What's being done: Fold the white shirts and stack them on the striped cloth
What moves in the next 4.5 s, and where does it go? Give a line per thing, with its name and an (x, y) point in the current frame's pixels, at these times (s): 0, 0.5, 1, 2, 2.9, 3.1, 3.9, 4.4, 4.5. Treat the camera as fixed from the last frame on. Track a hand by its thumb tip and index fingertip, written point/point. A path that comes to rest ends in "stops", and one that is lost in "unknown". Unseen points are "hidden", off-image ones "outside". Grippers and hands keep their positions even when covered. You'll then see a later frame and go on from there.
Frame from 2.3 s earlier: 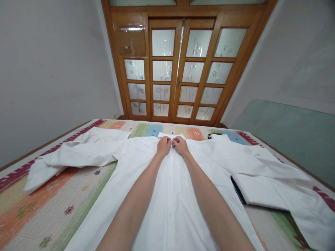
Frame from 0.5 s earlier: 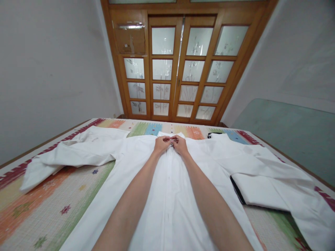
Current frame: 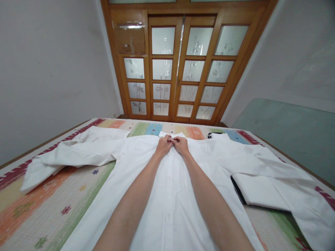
left hand: (171, 143)/(172, 138) (170, 142)/(172, 140) (170, 142)/(171, 142) (170, 141)/(172, 141) (170, 143)/(170, 140) (169, 143)/(170, 141) (171, 143)/(172, 145) stops

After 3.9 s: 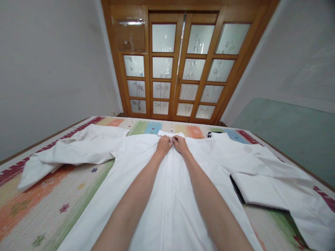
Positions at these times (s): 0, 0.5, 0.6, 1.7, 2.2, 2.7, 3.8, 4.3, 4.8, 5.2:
left hand: (171, 142)/(171, 144) (170, 142)/(171, 143) (170, 142)/(171, 142) (170, 140)/(169, 141) (169, 140)/(169, 141) (164, 137)/(165, 132) (168, 145)/(168, 141) (169, 148)/(172, 147) (171, 148)/(172, 144) (171, 148)/(171, 141)

